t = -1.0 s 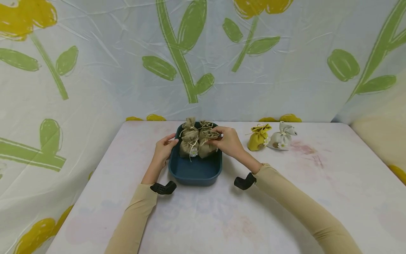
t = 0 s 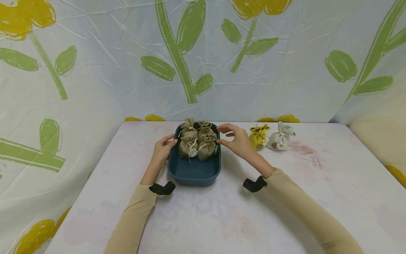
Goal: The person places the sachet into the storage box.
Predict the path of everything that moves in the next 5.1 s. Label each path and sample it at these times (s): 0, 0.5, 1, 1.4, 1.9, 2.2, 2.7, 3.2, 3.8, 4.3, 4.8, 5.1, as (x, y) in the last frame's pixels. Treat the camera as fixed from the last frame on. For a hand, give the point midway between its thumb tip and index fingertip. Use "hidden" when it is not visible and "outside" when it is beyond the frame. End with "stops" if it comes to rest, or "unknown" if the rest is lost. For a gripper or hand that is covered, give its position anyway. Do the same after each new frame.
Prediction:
yellow drawstring sachet: (258, 138) (258, 138) (258, 138) (258, 138) (258, 138) (256, 139) (256, 140) (250, 140) (239, 140) (223, 144) (201, 155) (192, 163)
right hand: (224, 135) (251, 125) (267, 127) (271, 130) (269, 131) (267, 131) (269, 134) (263, 132) (252, 132) (235, 135) (212, 145) (201, 153)

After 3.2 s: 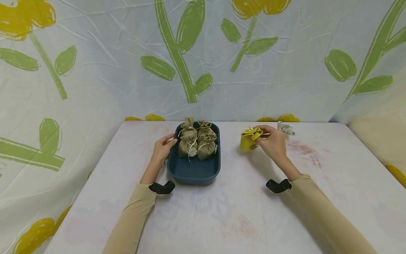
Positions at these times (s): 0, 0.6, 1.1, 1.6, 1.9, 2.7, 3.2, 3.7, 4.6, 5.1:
yellow drawstring sachet: (249, 139) (238, 140) (223, 143) (201, 155) (192, 162) (182, 167) stops
right hand: (263, 132) (251, 132) (235, 135) (212, 145) (201, 153) (191, 161) (192, 163) (211, 151) (269, 136) (298, 130)

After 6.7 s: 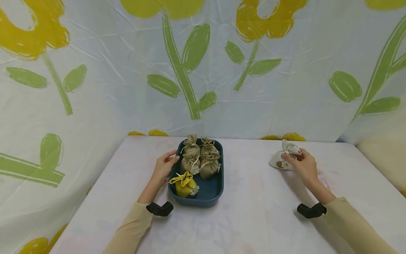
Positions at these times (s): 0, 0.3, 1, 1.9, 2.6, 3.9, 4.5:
white drawstring sachet: (284, 157) (283, 158) (281, 157) (254, 159) (221, 166) (208, 185) (209, 184)
right hand: (294, 152) (294, 153) (292, 152) (264, 153) (231, 161) (217, 176) (237, 168)

